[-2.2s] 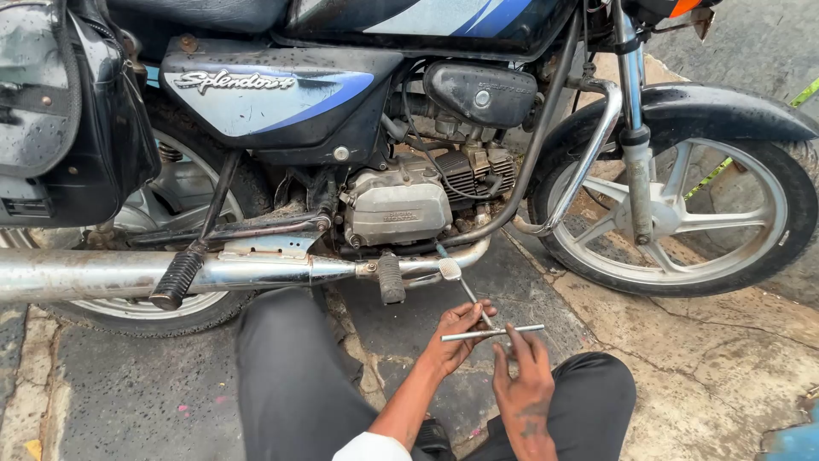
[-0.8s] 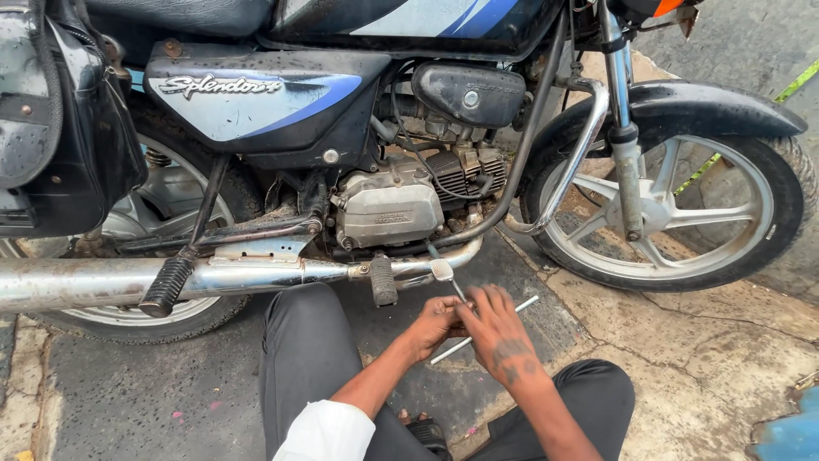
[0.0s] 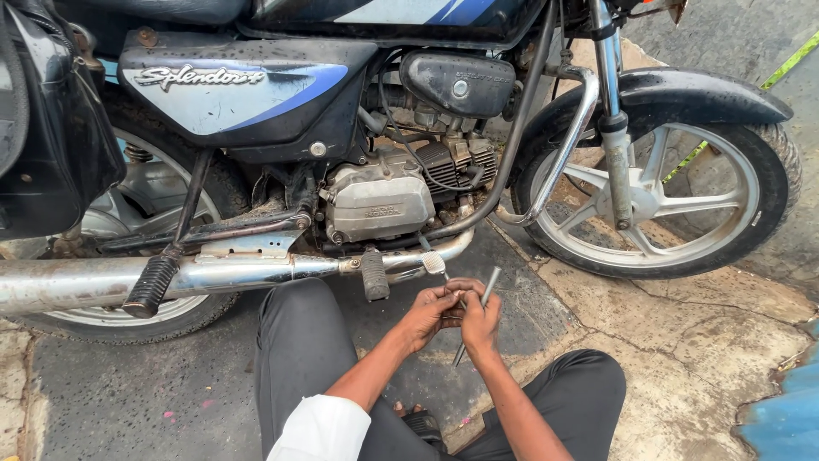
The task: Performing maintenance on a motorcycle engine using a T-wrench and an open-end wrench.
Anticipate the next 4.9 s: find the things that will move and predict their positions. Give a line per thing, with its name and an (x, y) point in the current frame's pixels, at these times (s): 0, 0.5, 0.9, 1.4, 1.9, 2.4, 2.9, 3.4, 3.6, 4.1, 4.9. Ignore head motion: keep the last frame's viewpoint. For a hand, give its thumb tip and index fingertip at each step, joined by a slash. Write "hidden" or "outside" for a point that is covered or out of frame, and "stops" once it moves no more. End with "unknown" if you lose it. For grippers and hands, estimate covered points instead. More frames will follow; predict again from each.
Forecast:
right hand: (469, 295)/(451, 288) (473, 324)/(447, 300) (462, 329)/(460, 309) (461, 301)/(459, 298) (477, 336)/(443, 310) (474, 309)/(459, 286) (456, 309)/(461, 293) (462, 306)/(501, 273) (467, 345)/(448, 317) (466, 307)/(460, 276) (456, 302)/(506, 275)

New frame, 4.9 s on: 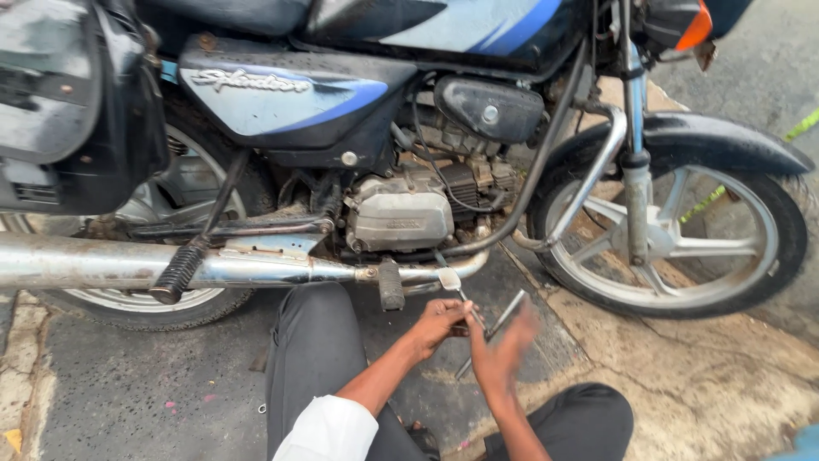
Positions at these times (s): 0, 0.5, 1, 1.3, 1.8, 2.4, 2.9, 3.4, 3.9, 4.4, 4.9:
right hand: (472, 319)/(524, 297) (485, 332)/(455, 294) (471, 318)/(472, 303) (483, 308)/(513, 292) (492, 345)/(476, 323) (475, 335)/(473, 320) (467, 325)/(468, 313) (455, 355)/(465, 343) (461, 333)/(466, 324) (481, 297)/(461, 312) (494, 326)/(493, 324)

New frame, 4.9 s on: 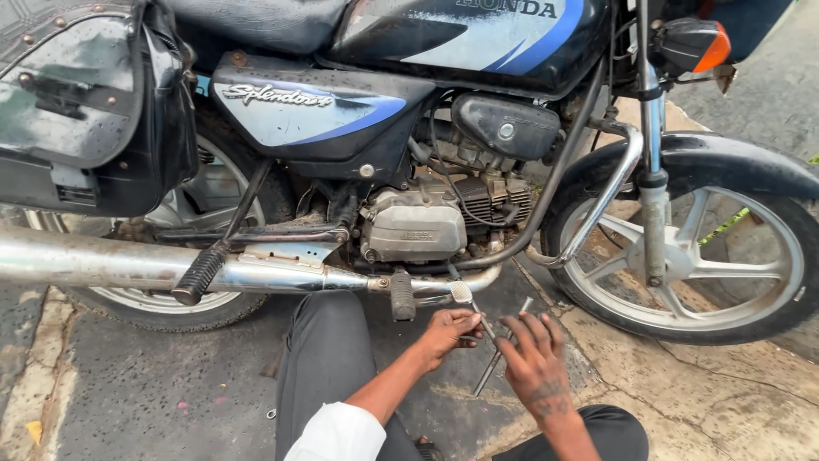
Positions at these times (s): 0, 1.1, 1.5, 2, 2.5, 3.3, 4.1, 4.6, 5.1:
left hand: (478, 317)/(483, 321) (479, 320)/(481, 321) (481, 318)/(483, 319) (482, 321)/(483, 324) (483, 324)/(485, 322) (476, 317)/(478, 318) (494, 360)/(491, 363) (496, 362)/(487, 334) (506, 328)/(495, 315)
right hand: (505, 342)/(504, 340) (490, 318)/(475, 319) (512, 320)/(550, 311) (474, 353)/(488, 302) (485, 327)/(490, 324) (486, 379)/(483, 330) (489, 364)/(488, 321) (487, 355)/(523, 328) (489, 349)/(527, 343)

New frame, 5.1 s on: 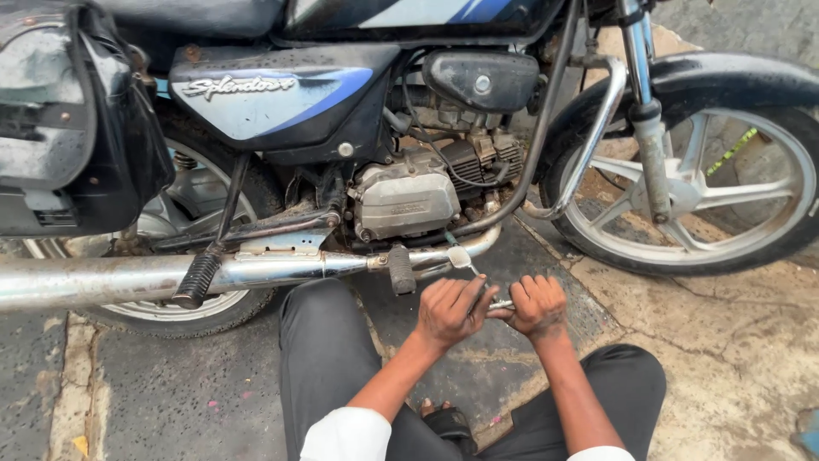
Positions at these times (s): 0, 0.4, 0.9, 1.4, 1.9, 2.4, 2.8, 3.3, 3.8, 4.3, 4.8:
metal T-handle socket wrench: (486, 286) (487, 282) (489, 281) (497, 266) (487, 270) (487, 289) (515, 295) (509, 291) (503, 278) (504, 277) (498, 276)
left hand: (495, 290)/(482, 279) (494, 279)/(494, 274) (495, 272)/(504, 263) (522, 253)/(520, 237) (514, 236)/(492, 255) (487, 238)/(487, 251) (485, 282)/(486, 270) (494, 288)/(486, 262) (603, 312)/(576, 267) (601, 321)/(563, 303) (577, 303)/(567, 297)
right hand: (483, 312)/(523, 302) (487, 302)/(516, 306) (491, 297)/(509, 308) (495, 285)/(504, 285) (489, 308)/(496, 314) (492, 311)/(496, 297) (514, 303)/(510, 296) (510, 294)/(498, 288) (513, 282)/(498, 281) (512, 281)/(489, 274) (496, 280)/(486, 272)

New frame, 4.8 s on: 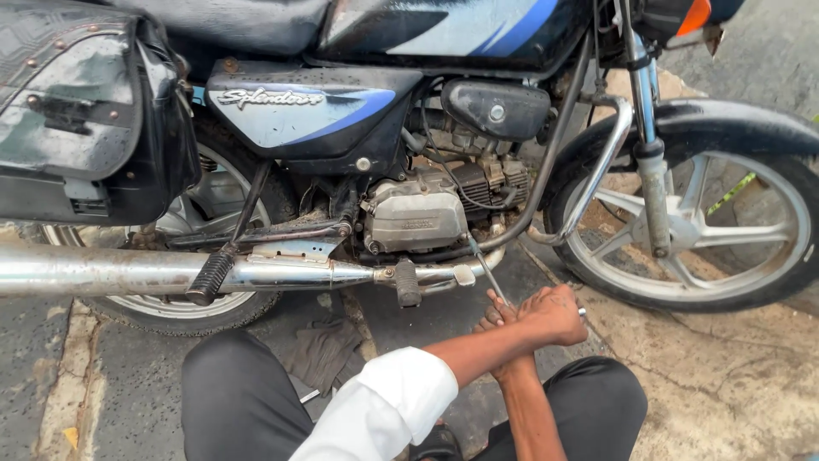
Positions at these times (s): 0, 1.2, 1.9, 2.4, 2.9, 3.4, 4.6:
metal T-handle socket wrench: (502, 297) (490, 286) (511, 300) (504, 314) (501, 319) (507, 317) (506, 307)
left hand: (578, 328)/(569, 322) (519, 298)/(498, 304) (496, 306)/(497, 278) (492, 311)/(504, 300) (484, 311)/(499, 298) (492, 310)/(506, 299) (498, 315)/(512, 303)
right hand: (500, 301)/(490, 292) (511, 328)/(507, 317) (531, 315)/(522, 293) (541, 351)/(556, 338) (502, 349)/(513, 331) (525, 360)/(531, 357) (529, 341)/(537, 331)

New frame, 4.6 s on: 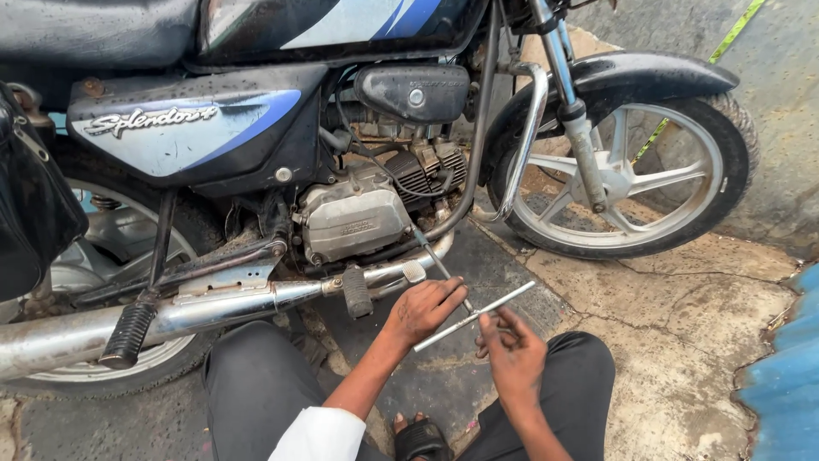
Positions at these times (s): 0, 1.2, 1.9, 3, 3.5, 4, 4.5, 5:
right hand: (483, 320)/(490, 307) (487, 322)/(486, 318) (465, 328)/(458, 309) (467, 317)/(471, 305) (471, 338)/(456, 345) (470, 316)/(467, 305) (455, 338)/(462, 314) (481, 309)/(469, 307)

